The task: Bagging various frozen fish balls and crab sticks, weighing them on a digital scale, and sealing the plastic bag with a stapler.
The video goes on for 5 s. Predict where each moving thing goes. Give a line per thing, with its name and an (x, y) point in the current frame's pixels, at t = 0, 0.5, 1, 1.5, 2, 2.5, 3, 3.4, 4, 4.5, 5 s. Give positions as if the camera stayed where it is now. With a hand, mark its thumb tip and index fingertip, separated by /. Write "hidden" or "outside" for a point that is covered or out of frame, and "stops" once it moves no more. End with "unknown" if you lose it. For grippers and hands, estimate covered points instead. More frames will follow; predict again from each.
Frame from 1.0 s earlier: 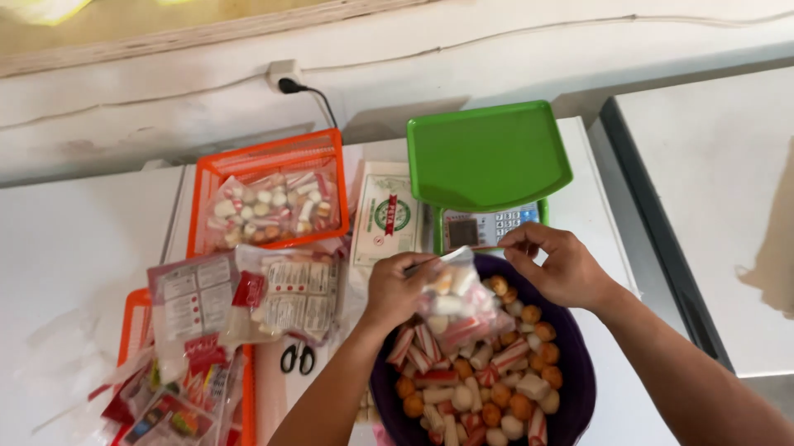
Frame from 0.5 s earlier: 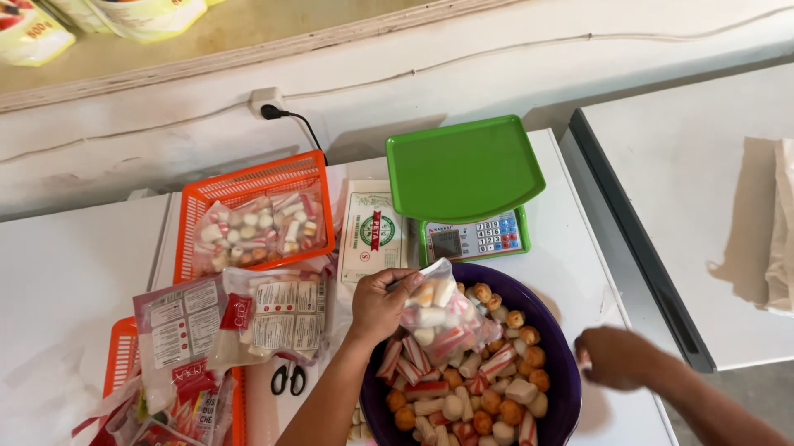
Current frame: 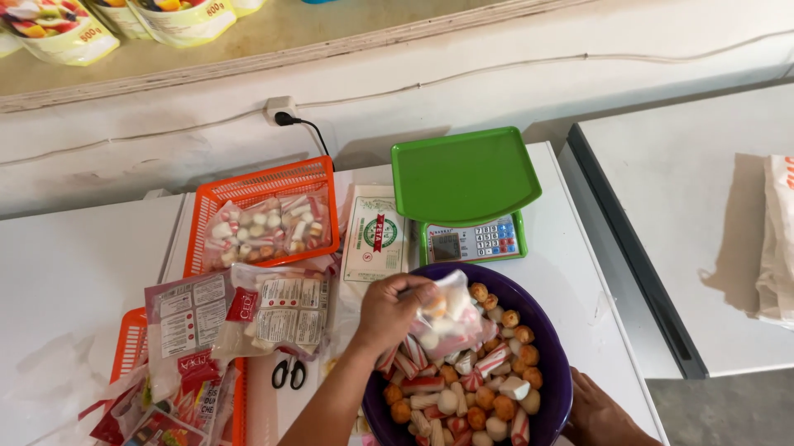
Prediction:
small clear bag of fish balls and crab sticks: (447, 317) (475, 346) (474, 340) (469, 338) (461, 320) (462, 323) (466, 325) (469, 325) (470, 321) (469, 328) (470, 329)
small metal and purple stapler: hidden (590, 306) (534, 273) (528, 270) (484, 253) (478, 262) (476, 267) (478, 268) (479, 264) (477, 268) (477, 272)
left hand: (431, 292)/(432, 287) (470, 326)/(468, 320) (472, 312)/(471, 307) (464, 311)/(466, 306) (456, 284)/(455, 282) (461, 291)/(460, 287) (463, 291)/(462, 288) (466, 293)/(465, 288) (461, 292)/(464, 284) (466, 292)/(465, 288) (466, 292)/(465, 291)
right hand: (550, 421)/(539, 383) (595, 269)/(580, 287) (551, 244)/(528, 250) (537, 231)/(512, 258) (496, 223)/(468, 249) (488, 231)/(467, 265) (482, 233)/(465, 270) (482, 232)/(468, 274) (488, 225)/(472, 269) (498, 232)/(472, 271) (500, 237)/(474, 274)

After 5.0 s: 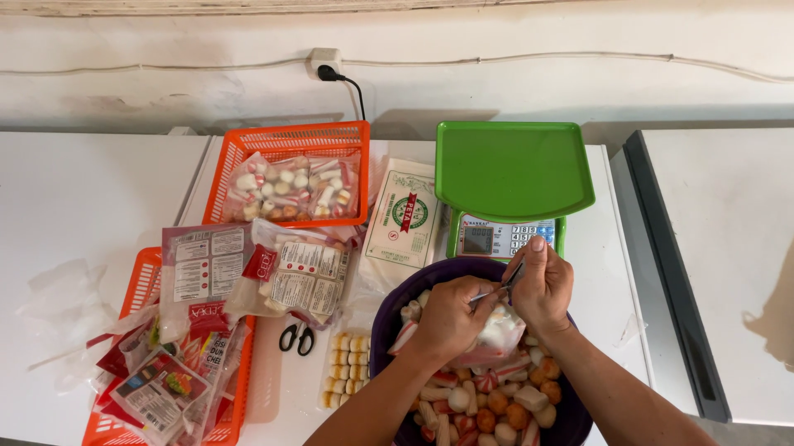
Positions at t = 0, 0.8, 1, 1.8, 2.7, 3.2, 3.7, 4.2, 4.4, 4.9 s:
left hand: (499, 294)/(498, 292) (495, 295)/(498, 291) (496, 297)/(495, 296) (497, 306)/(497, 298) (491, 304)/(494, 294) (492, 305)/(491, 297) (491, 305)/(494, 298) (488, 309)/(488, 301) (487, 305)/(483, 301) (492, 306)/(492, 303)
right hand: (546, 240)/(509, 275) (556, 237)/(513, 274) (547, 242)/(508, 280) (532, 247)/(512, 284) (547, 248)/(518, 289) (550, 247)/(513, 287) (551, 248)/(514, 289) (550, 243)/(516, 282) (554, 245)/(512, 280) (551, 247)/(512, 287)

